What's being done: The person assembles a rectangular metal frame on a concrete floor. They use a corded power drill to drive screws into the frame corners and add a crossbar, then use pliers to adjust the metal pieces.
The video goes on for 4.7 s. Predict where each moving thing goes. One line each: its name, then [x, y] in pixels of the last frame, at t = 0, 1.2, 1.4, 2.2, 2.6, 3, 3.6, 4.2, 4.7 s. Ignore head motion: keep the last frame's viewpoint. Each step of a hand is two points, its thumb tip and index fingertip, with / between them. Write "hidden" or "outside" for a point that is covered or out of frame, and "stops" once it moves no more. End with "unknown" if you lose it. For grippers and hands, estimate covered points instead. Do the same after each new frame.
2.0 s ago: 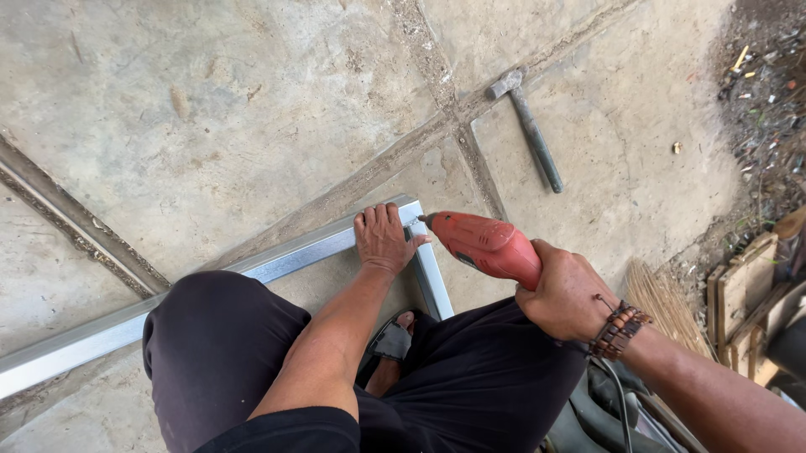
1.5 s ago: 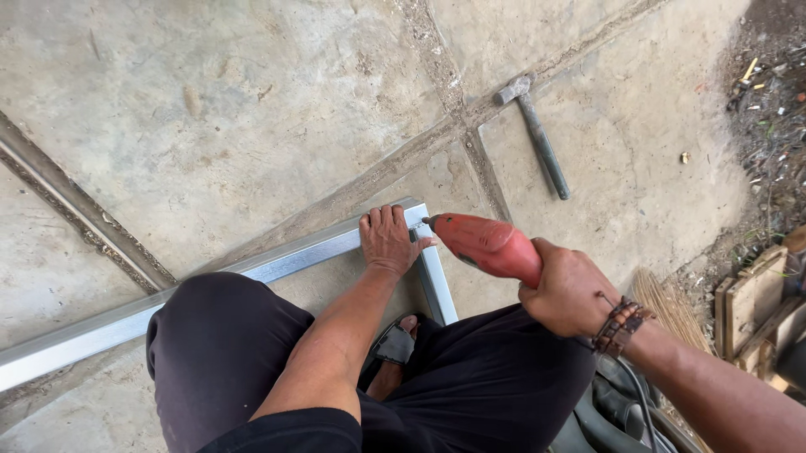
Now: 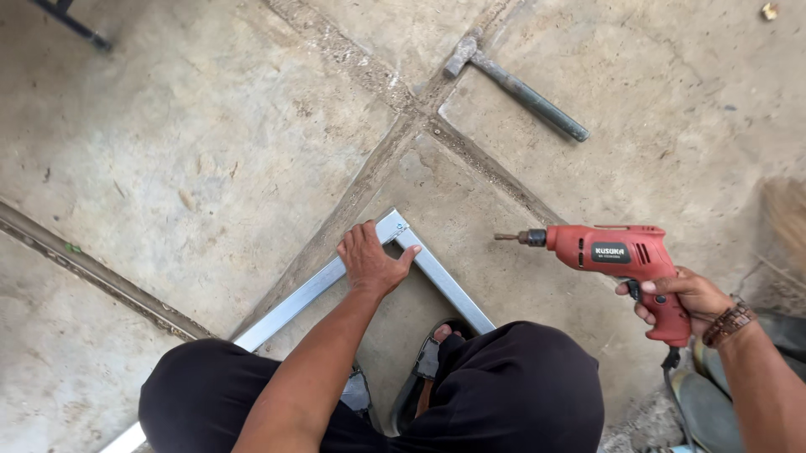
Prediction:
red corded power drill: [617, 255] [603, 276] stops
rectangular silver metal frame: [353, 346] [342, 431] [342, 431] [342, 431] [342, 431] [342, 431] [342, 431] [342, 431] [347, 424]
left hand: [418, 252]/[375, 225] [405, 272]/[378, 270] [411, 299]/[443, 304] outside outside outside outside outside [273, 326]/[225, 264]
right hand: [645, 286]/[624, 277] [494, 282]/[496, 257] [429, 345]/[436, 267] outside outside outside outside outside outside

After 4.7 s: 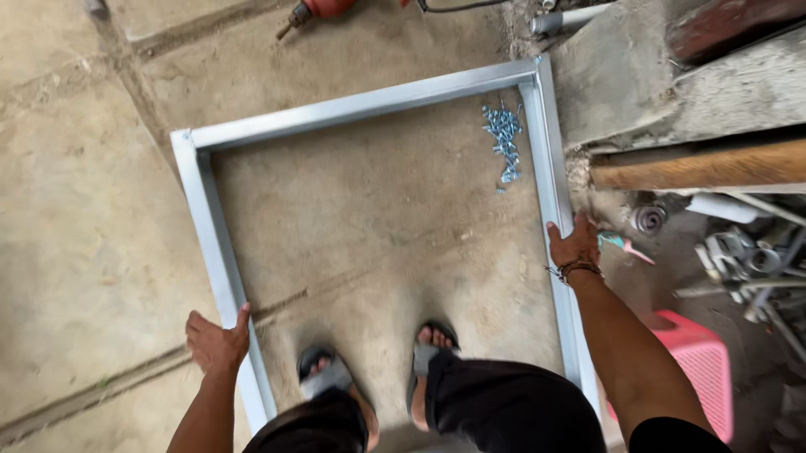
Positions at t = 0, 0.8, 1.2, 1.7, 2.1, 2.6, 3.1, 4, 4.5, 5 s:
rectangular silver metal frame: [397, 289] [390, 259] [387, 257] [329, 257] [335, 253] [364, 302] stops
left hand: [254, 289]/[178, 294] [227, 232]/[203, 262] [222, 234]/[196, 264] [156, 247]/[126, 283] [182, 247]/[91, 263] [333, 191]/[300, 172] [309, 163]/[324, 177] [299, 264]/[308, 262] [307, 340]/[319, 328] [126, 282]/[190, 295]
right hand: [542, 216]/[579, 197] [557, 205]/[576, 214] [558, 206]/[577, 214] [495, 182]/[516, 191] [482, 179]/[519, 159] [401, 184]/[406, 157] [333, 241]/[329, 211] [328, 293]/[331, 260] [398, 309]/[407, 264] [241, 262]/[274, 219]

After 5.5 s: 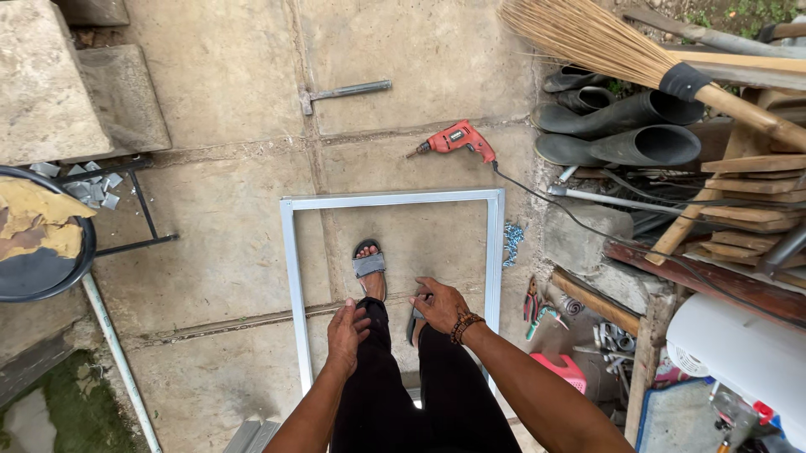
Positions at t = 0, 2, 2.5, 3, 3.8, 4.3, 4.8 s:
left hand: [351, 292]/[354, 299] outside outside outside outside outside outside

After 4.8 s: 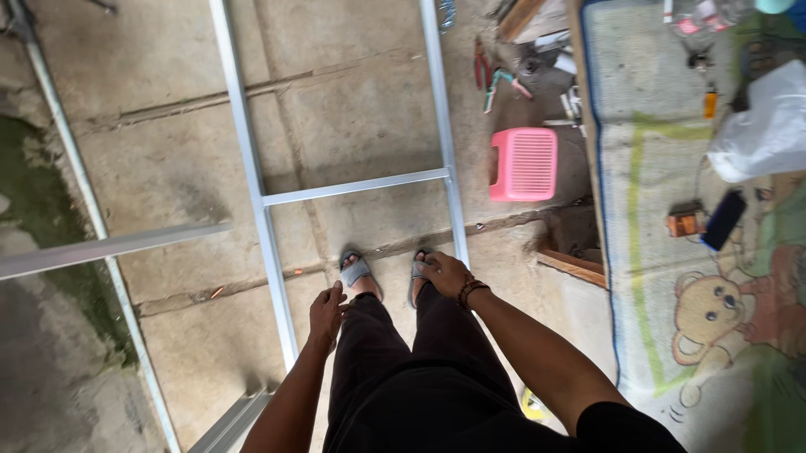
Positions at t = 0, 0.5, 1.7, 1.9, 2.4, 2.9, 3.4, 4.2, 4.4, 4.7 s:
rectangular silver metal frame: [340, 82] [340, 82] [350, 86] [344, 77] [345, 65] [361, 71] [356, 72] [364, 91] stops
left hand: [339, 275]/[345, 285] [360, 357]/[345, 370] [273, 203]/[243, 220] [276, 197]/[252, 215] [276, 189]/[255, 211] [289, 184]/[254, 198] [291, 183]/[257, 203] [298, 202]/[272, 215] stops
right hand: [411, 267]/[422, 258] [431, 328]/[434, 328] [466, 210]/[480, 195] [470, 204]/[482, 188] [481, 184]/[489, 174] [473, 175]/[489, 161] [475, 175]/[492, 161] [485, 166]/[511, 163] stops

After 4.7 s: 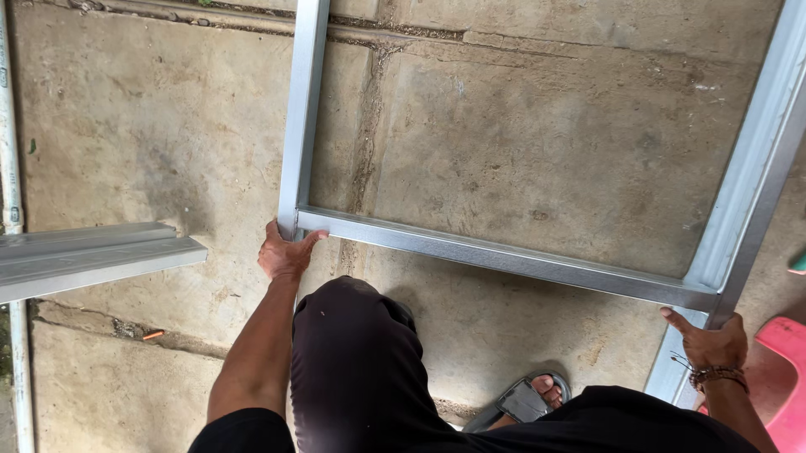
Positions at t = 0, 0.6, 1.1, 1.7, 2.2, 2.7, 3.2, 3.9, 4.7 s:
rectangular silver metal frame: [529, 101] [532, 93] [524, 110] [521, 123] [528, 105] [520, 121] [512, 125] [509, 130] [519, 121]
left hand: [333, 230]/[280, 219] [337, 243]/[283, 218] [332, 248]/[285, 223] [333, 254]/[278, 229] [320, 228]/[298, 222] [281, 172]/[251, 170] [279, 228]/[257, 219] [306, 251]/[298, 235] [318, 244]/[302, 232]
right hand: [654, 306]/[717, 320] [662, 309]/[725, 331] [674, 315]/[720, 343] [677, 321]/[718, 340] [677, 310]/[750, 320] unknown

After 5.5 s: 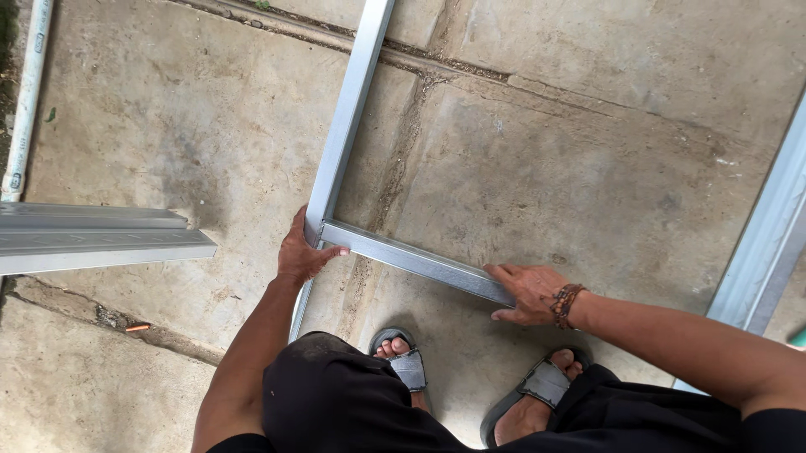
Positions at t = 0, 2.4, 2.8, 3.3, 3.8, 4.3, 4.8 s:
rectangular silver metal frame: [560, 157] [570, 150] [561, 146] [559, 147] [559, 149] [543, 132] [510, 112]
pliers with red and black handles: hidden [784, 140] [357, 255] [353, 259] [352, 255] [317, 204] [325, 213]
left hand: [351, 255]/[305, 204] [375, 258]/[290, 244] [400, 256]/[311, 253] [385, 247]/[317, 253] [381, 243]/[319, 251] [409, 243]/[329, 237] [423, 241]/[344, 237]
right hand: [494, 315]/[483, 267] [695, 171]/[719, 127] [408, 264]/[377, 232] [396, 275]/[380, 245] [388, 271]/[378, 239] [373, 195]/[340, 176] [329, 187]/[334, 175]

